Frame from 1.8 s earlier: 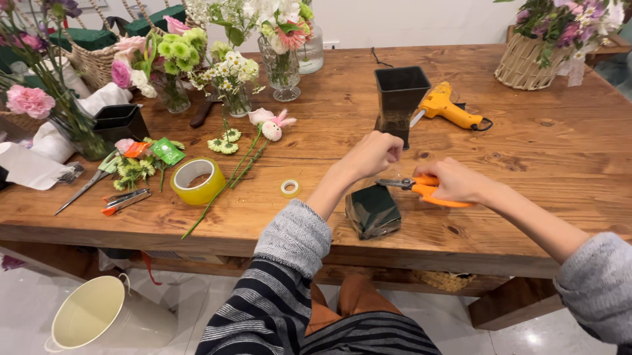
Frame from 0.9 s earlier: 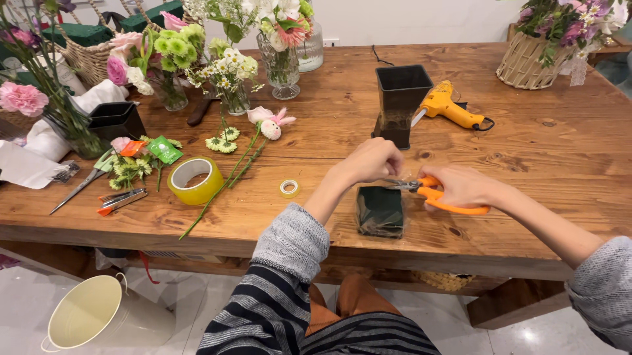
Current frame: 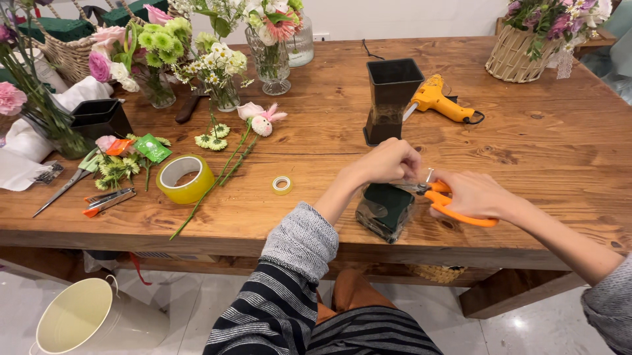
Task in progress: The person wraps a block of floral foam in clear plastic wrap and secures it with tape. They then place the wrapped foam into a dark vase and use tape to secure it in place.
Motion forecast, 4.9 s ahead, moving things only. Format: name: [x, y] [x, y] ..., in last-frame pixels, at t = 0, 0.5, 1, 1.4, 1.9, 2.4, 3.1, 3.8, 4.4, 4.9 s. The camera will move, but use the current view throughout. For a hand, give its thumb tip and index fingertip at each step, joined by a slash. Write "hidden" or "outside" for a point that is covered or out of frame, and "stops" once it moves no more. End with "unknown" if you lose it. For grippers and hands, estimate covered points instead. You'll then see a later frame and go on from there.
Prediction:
green floral foam block in clear wrap: [385, 210] [386, 209] [386, 209] [385, 211] [369, 210] [367, 209] [368, 209] stops
orange-handled scissors: [443, 197] [438, 194] [433, 191] [430, 209] [426, 214] [414, 190] [409, 179] [406, 176] [401, 175] [408, 203]
clear plastic wrap offcut: hidden hidden hidden hidden hidden [393, 156] [398, 153] [389, 151] [365, 121] [323, 154]
left hand: [415, 176]/[419, 179] [415, 171]/[420, 173] [409, 155]/[413, 156] [373, 174]/[373, 171] [390, 156]/[389, 153] [396, 155]/[396, 151] [396, 152]/[395, 147] [390, 144]/[390, 139] [362, 120]/[360, 113] [320, 139]/[321, 134]
right hand: [427, 215]/[433, 191] [424, 212]/[431, 189] [420, 205]/[419, 189] [411, 217]/[415, 210] [405, 229]/[417, 209] [403, 209]/[404, 182] [403, 197]/[404, 177] [403, 190]/[405, 173] [401, 191]/[396, 176] [398, 237]/[393, 192]

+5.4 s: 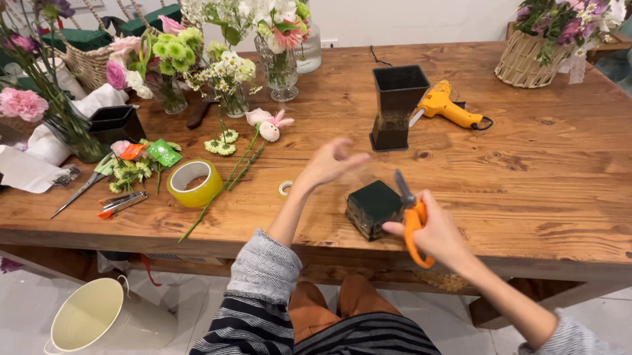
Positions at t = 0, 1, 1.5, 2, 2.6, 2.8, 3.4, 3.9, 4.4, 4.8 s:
green floral foam block in clear wrap: [374, 209] [372, 212] [372, 213] [376, 211] [375, 211] [376, 211] [376, 211] [370, 208] [399, 89] [411, 120]
orange-handled scissors: [415, 219] [424, 189] [407, 174] [411, 178] [409, 176] [419, 172] [481, 194] [527, 158] stops
tall black square vase: [396, 106] [396, 106] [396, 106] [396, 106] [396, 106] [396, 106] [396, 106] [395, 107] [398, 167] [400, 177]
clear plastic wrap offcut: hidden hidden hidden hidden [373, 173] [361, 161] [344, 146] stops
left hand: [370, 159]/[354, 143] [378, 173]/[379, 173] [377, 172]/[378, 168] [389, 173]/[390, 169] [386, 168]/[388, 163] [364, 140]/[363, 137] [359, 189]/[350, 147] [372, 220]/[351, 161] [391, 106]/[376, 21] [406, 135]/[402, 63]
right hand: [385, 231]/[410, 210] [409, 213]/[414, 194] [406, 203]/[402, 177] [413, 195]/[403, 173] [407, 193]/[399, 179] [413, 190]/[406, 173] [474, 206]/[470, 179] [389, 115]/[410, 86] [395, 181]/[401, 142] [396, 184]/[404, 145]

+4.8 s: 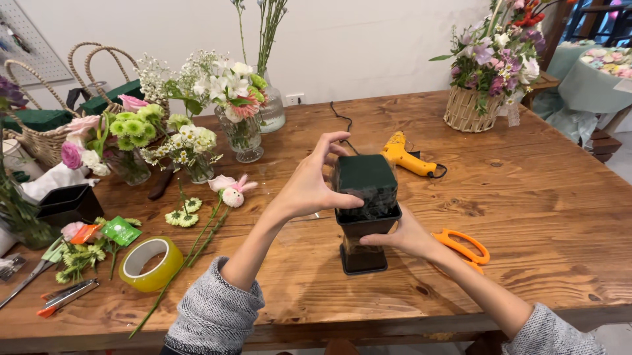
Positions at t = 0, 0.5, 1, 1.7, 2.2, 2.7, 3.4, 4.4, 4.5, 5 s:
green floral foam block in clear wrap: [365, 185] [366, 185] [363, 174] [376, 189] [367, 188] [368, 190] [364, 180] [373, 182] [375, 182] [374, 176]
left hand: [360, 206]/[347, 136] [359, 208]/[351, 141] [354, 193]/[341, 126] [349, 194]/[388, 147] [382, 223]/[336, 138] [376, 222]/[347, 141] [384, 208]/[335, 145] [392, 212]/[349, 140] [400, 221]/[346, 137] [357, 136]/[361, 145]
right hand: [362, 246]/[366, 204] [361, 245]/[367, 201] [370, 240]/[368, 194] [377, 243]/[362, 213] [373, 244]/[359, 207] [373, 246]/[361, 207] [350, 238]/[383, 203] [354, 239]/[367, 199] [355, 233]/[368, 192] [410, 126]/[387, 137]

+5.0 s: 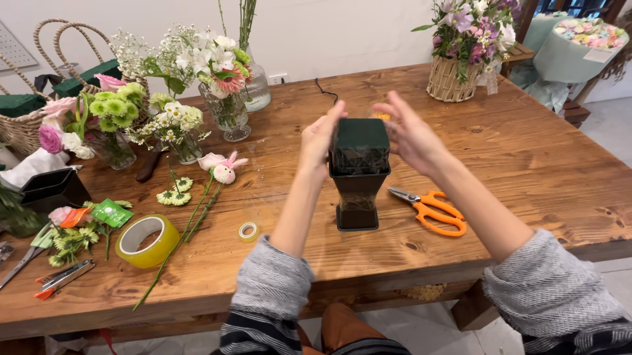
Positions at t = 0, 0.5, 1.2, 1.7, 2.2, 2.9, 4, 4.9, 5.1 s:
green floral foam block in clear wrap: [359, 144] [359, 148] [360, 152] [361, 156] [358, 158] [360, 159] [361, 156] [338, 150] [338, 150]
left hand: [341, 105]/[345, 115] [344, 119]/[345, 122] [343, 128]/[345, 136] [343, 135]/[339, 134] [344, 136]/[342, 140] [347, 140]/[345, 145] [345, 133]/[344, 136] [223, 250]/[223, 240] [240, 249]/[236, 235]
right hand: [391, 90]/[370, 106] [357, 119]/[354, 119] [350, 116]/[350, 115] [344, 129]/[342, 134] [345, 132]/[345, 139] [349, 136]/[347, 142] [354, 125]/[350, 124] [371, 204]/[364, 200] [345, 216]/[337, 223]

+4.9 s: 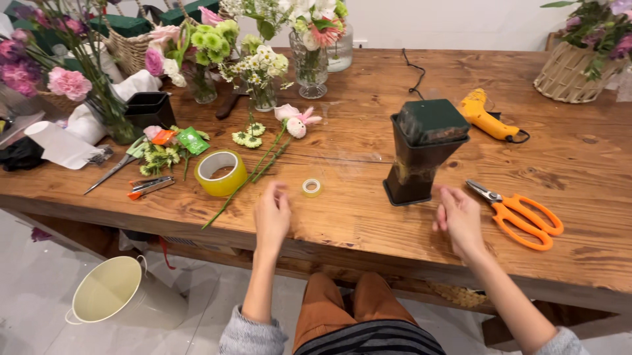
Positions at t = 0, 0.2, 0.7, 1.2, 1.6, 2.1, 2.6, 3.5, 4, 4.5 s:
tall black square vase: [419, 166] [419, 166] [419, 166] [419, 166] [419, 166] [419, 166] [419, 166] [407, 174] [420, 171] [417, 168]
small roll of clear tape: [311, 186] [311, 186] [323, 180] [368, 187] [383, 192] [392, 183] [411, 196] [485, 62] [493, 56] [491, 65]
left hand: [285, 197]/[287, 187] [300, 200]/[299, 186] [318, 177]/[310, 166] [327, 171]/[319, 161] [311, 185]/[314, 154] [385, 190]/[384, 170] [420, 205]/[417, 176] [487, 80]/[494, 62] [501, 74]/[504, 56] [502, 57]/[507, 34]
right hand: [444, 190]/[435, 184] [413, 194]/[402, 199] [359, 210]/[357, 191] [370, 188]/[365, 170] [386, 191]/[383, 173] [415, 182]/[403, 172] [422, 187]/[420, 183] [420, 157]/[422, 158] [446, 152]/[431, 147] [457, 115]/[450, 109]

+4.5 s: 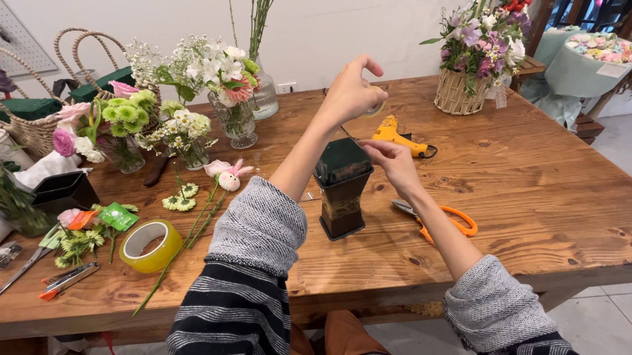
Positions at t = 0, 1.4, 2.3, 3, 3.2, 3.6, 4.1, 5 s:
tall black square vase: [343, 202] [343, 202] [343, 202] [343, 202] [338, 202] [341, 202] [339, 199] [339, 188]
small roll of clear tape: [373, 105] [341, 120] [307, 133] [279, 165] [278, 181] [318, 199] [323, 204] [323, 210]
left hand: [380, 98]/[379, 78] [347, 109]/[346, 92] [322, 126]/[319, 113] [291, 146]/[289, 141] [288, 166]/[285, 161] [318, 181]/[314, 183] [322, 187]/[315, 194] [334, 203]/[326, 202]
right hand: [365, 147]/[359, 142] [348, 132]/[345, 129] [330, 137]/[326, 131] [320, 144]/[312, 130] [325, 194]/[314, 125] [332, 184]/[333, 105] [314, 178]/[385, 133] [327, 194]/[369, 137]

